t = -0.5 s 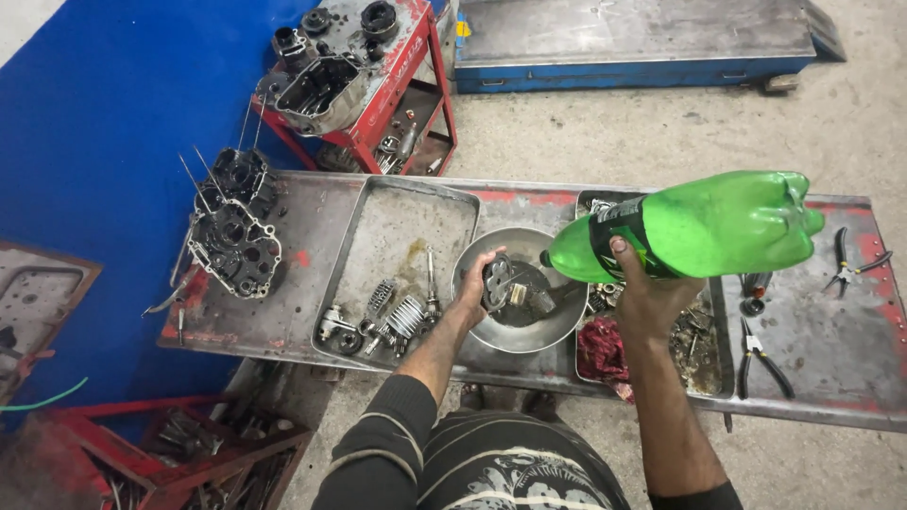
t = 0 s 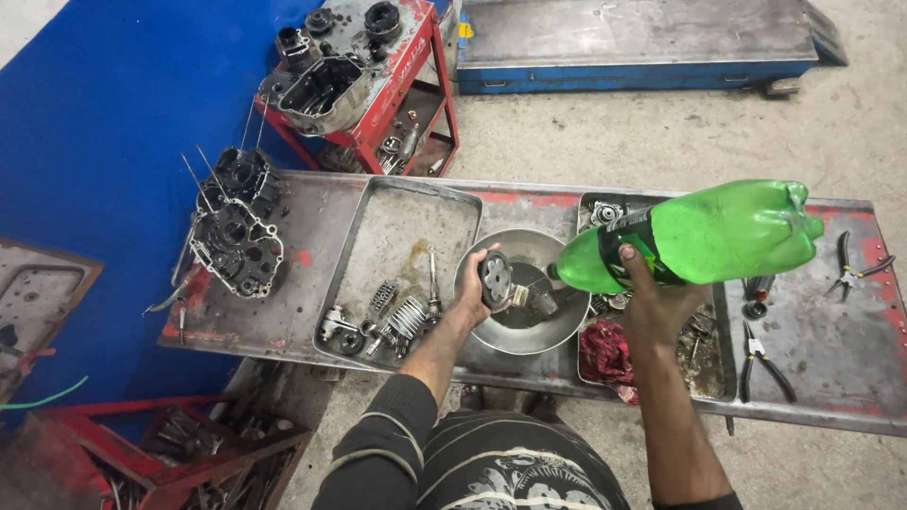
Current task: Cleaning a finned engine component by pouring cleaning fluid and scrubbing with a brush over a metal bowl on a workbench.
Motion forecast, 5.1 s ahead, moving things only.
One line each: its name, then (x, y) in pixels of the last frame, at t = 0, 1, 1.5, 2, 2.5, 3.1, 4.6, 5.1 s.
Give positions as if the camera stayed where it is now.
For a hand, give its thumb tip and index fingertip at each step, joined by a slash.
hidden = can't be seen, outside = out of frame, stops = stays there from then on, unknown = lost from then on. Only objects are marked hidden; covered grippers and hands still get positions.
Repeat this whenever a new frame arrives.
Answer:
green plastic bottle: (687, 239) (715, 242) (721, 230) (719, 241) (725, 246) (736, 260) (585, 212) (569, 183)
round metal clutch gear: (495, 279) (506, 276) (514, 281) (510, 279) (522, 278) (517, 275) (520, 258) (520, 247)
left hand: (482, 250)/(497, 247) (537, 282)/(491, 249) (539, 306)/(520, 247) (481, 255)/(488, 298) (490, 253)/(519, 301) (485, 250)/(520, 298) (552, 284)/(509, 227) (550, 277)/(512, 217)
right hand: (629, 257)/(694, 241) (636, 244)/(722, 237) (633, 230)/(723, 223) (636, 247)/(718, 235) (637, 243)/(724, 235) (649, 261)/(731, 253) (612, 192)/(585, 204) (586, 187)/(556, 194)

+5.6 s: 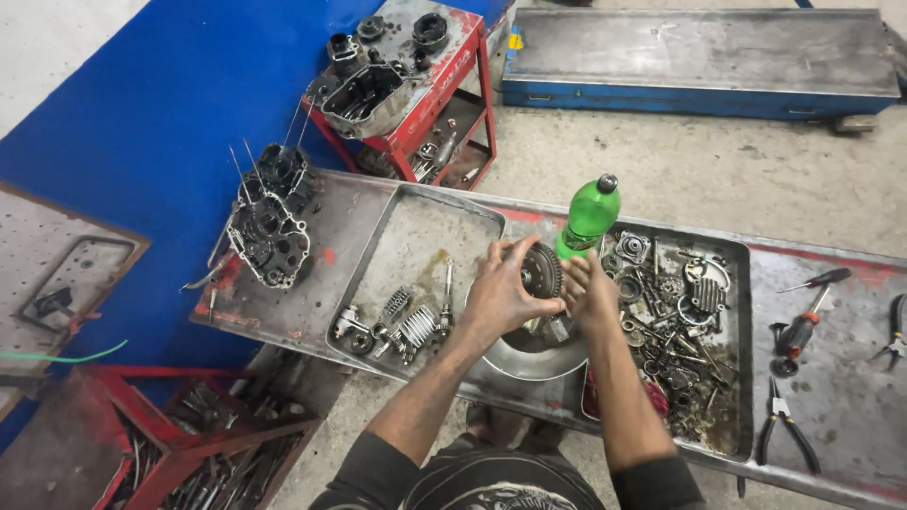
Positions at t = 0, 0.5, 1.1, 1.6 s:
round metal clutch gear: (541, 272) (552, 282) (544, 287) (511, 322)
left hand: (567, 312)/(536, 240) (537, 280)/(525, 255) (525, 306)/(515, 245) (489, 323)/(486, 312)
right hand: (592, 251)/(571, 261) (562, 293)/(565, 284) (562, 312)/(562, 299) (525, 326)/(545, 320)

